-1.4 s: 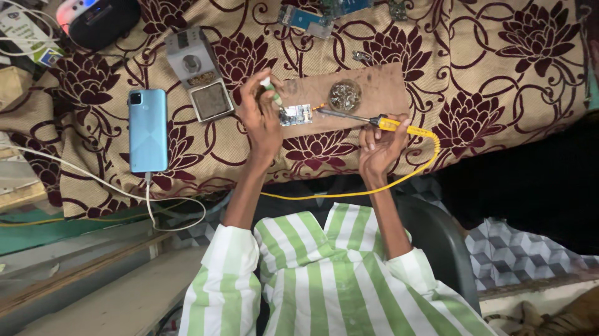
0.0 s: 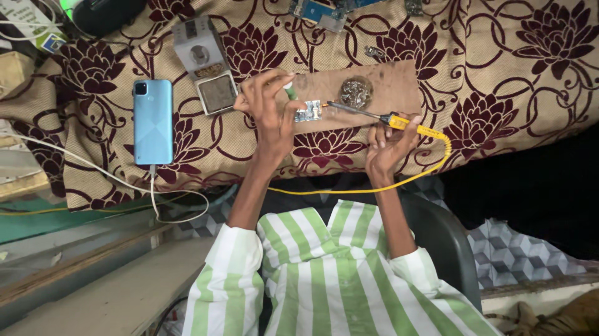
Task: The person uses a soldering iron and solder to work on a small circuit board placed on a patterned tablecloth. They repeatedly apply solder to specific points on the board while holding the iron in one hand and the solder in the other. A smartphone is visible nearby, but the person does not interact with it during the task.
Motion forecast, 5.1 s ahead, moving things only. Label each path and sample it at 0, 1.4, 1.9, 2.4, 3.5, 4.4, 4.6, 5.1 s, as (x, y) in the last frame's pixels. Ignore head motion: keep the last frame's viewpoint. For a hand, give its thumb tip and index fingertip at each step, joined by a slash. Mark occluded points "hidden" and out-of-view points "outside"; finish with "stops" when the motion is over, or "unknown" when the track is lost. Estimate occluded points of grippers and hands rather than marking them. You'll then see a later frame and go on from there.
yellow soldering iron: (391, 120) (383, 128) (382, 128) (377, 120) (358, 126) (402, 130) (408, 128) (400, 121)
green and white screwdriver: (291, 92) (275, 102) (274, 98) (270, 98) (282, 111) (276, 104) stops
small silver circuit board: (307, 111) (296, 114) (297, 114) (294, 115) (301, 111) (295, 113) (295, 114) (299, 112)
left hand: (303, 97)/(290, 75) (283, 106)/(269, 85) (279, 100)/(267, 79) (276, 101)/(263, 84) (294, 112)/(284, 104) (279, 103)/(263, 83) (293, 114)/(263, 85) (297, 124)/(263, 87)
right hand: (421, 122)/(401, 117) (418, 122)/(398, 126) (412, 121)/(393, 126) (401, 107)/(391, 118) (357, 121)/(365, 128) (410, 131)/(415, 132) (416, 128)/(418, 132) (406, 121)/(409, 126)

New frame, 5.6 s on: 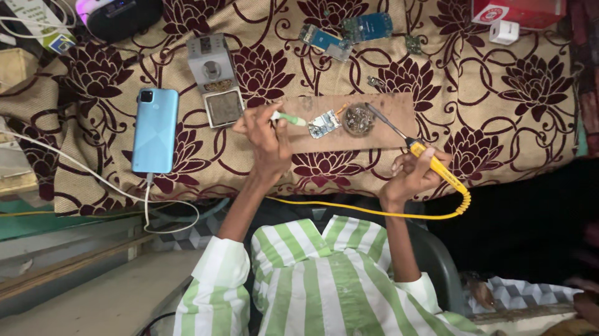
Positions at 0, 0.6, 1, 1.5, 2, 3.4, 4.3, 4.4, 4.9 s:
yellow soldering iron: (416, 147) (428, 153) (425, 154) (430, 157) (427, 161) (405, 155) (404, 159) (400, 158) (431, 149)
green and white screwdriver: (292, 119) (288, 113) (300, 130) (301, 121) (270, 100) (264, 117) (286, 103) (282, 102) (296, 116)
small silver circuit board: (324, 124) (322, 124) (335, 139) (331, 126) (317, 122) (317, 122) (317, 126) (317, 127) (330, 131)
left hand: (283, 121)/(278, 105) (280, 115)/(278, 101) (287, 131)/(293, 114) (292, 125)/(292, 115) (262, 107)/(258, 88) (253, 112)/(253, 108) (294, 105)/(294, 90) (290, 103)/(287, 80) (293, 116)/(288, 94)
right hand: (433, 151)/(426, 154) (448, 159)/(437, 163) (445, 159)/(435, 161) (449, 162)/(440, 162) (448, 167)/(434, 165) (428, 164)/(417, 153) (430, 165)/(416, 156) (426, 160)/(412, 156) (455, 160)/(441, 150)

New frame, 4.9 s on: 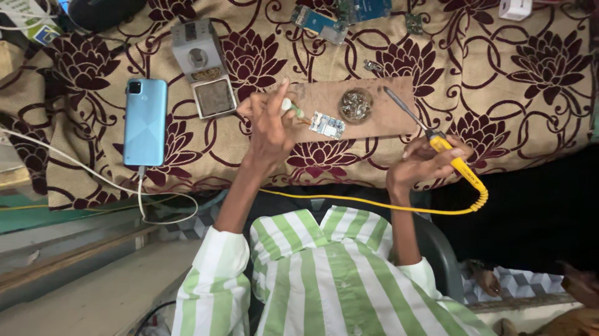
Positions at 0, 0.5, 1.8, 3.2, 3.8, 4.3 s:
yellow soldering iron: (437, 141) (434, 143) (416, 144) (404, 134) (421, 141) (392, 145)
green and white screwdriver: (295, 109) (307, 100) (291, 113) (286, 118) (289, 117) (291, 118)
small silver circuit board: (328, 125) (330, 124) (316, 122) (304, 133) (305, 134) (306, 127)
left hand: (292, 108)/(286, 86) (297, 101)/(303, 83) (294, 111)/(288, 94) (318, 168)/(280, 103) (293, 118)/(285, 104) (296, 117)/(289, 105)
right hand: (462, 152)/(448, 141) (458, 155)/(444, 142) (442, 152)/(428, 143) (419, 134)/(413, 133) (450, 146)/(421, 144) (419, 142)/(402, 143)

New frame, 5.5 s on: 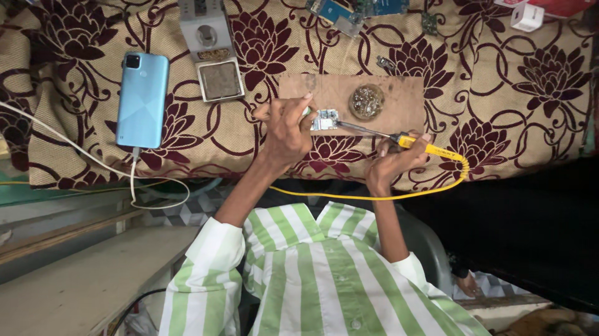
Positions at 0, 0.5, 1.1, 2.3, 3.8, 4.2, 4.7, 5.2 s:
yellow soldering iron: (403, 141) (402, 141) (399, 142) (390, 121) (411, 156) (431, 143) (414, 133) (421, 143)
left hand: (313, 112)/(307, 96) (312, 110)/(306, 95) (312, 111)/(306, 98) (312, 109)/(304, 90) (307, 108)/(297, 81) (308, 107)/(301, 86) (314, 108)/(307, 90) (313, 107)/(305, 88)
right hand: (431, 138)/(411, 139) (425, 135)/(410, 138) (420, 136)/(412, 140) (378, 114)/(385, 125) (417, 153)/(414, 148) (449, 147)/(435, 148) (426, 130)/(419, 134) (446, 142)/(424, 144)

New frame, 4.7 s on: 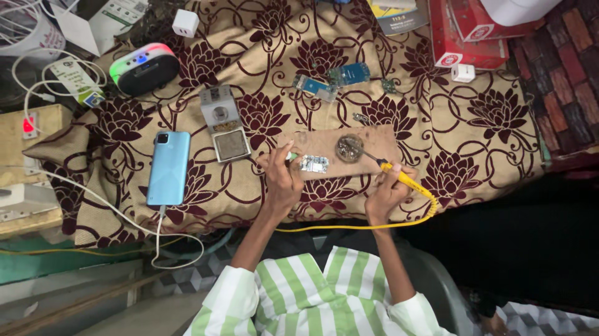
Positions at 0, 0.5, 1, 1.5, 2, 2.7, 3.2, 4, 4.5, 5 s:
yellow soldering iron: (389, 169) (397, 176) (382, 182) (376, 181) (383, 181) (378, 181) (376, 179) (371, 166) (371, 179) (374, 179)
green and white screwdriver: (292, 156) (292, 156) (291, 152) (295, 155) (293, 159) (297, 157) (295, 156) (292, 157) (301, 166) (298, 163)
left hand: (299, 156)/(291, 142) (299, 156)/(290, 141) (298, 155)/(289, 140) (298, 158)/(293, 144) (299, 160)/(289, 143) (300, 161)/(291, 144) (298, 162)/(289, 141) (293, 167)/(286, 141) (303, 167)/(296, 151) (296, 168)/(293, 145)
right hand: (397, 165)/(394, 170) (417, 172)/(400, 177) (401, 183)/(391, 183) (393, 177)/(382, 181) (397, 177)/(388, 180) (389, 179)/(386, 184) (384, 175)/(381, 184) (364, 157)/(368, 170) (379, 172)/(380, 182) (381, 173)/(382, 183)

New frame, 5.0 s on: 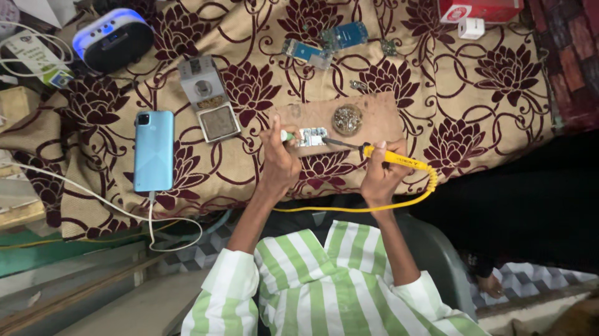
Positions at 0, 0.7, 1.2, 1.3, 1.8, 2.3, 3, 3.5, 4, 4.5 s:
yellow soldering iron: (371, 151) (397, 147) (394, 146) (404, 148) (386, 148) (389, 146) (386, 146) (386, 147) (385, 147) (379, 147)
left hand: (287, 142)/(281, 117) (301, 141)/(275, 125) (300, 141)/(276, 123) (298, 140)/(277, 122) (296, 140)/(278, 121) (286, 143)/(271, 123) (287, 141)/(279, 123) (292, 139)/(280, 123) (293, 137)/(275, 123) (299, 141)/(287, 135)
right hand: (379, 143)/(380, 154) (409, 146)/(406, 151) (413, 144)/(404, 151) (425, 146)/(406, 153) (411, 142)/(394, 147) (415, 139)/(395, 144) (410, 140)/(396, 144) (412, 142)/(396, 145) (411, 140)/(394, 144) (404, 139)/(388, 145)

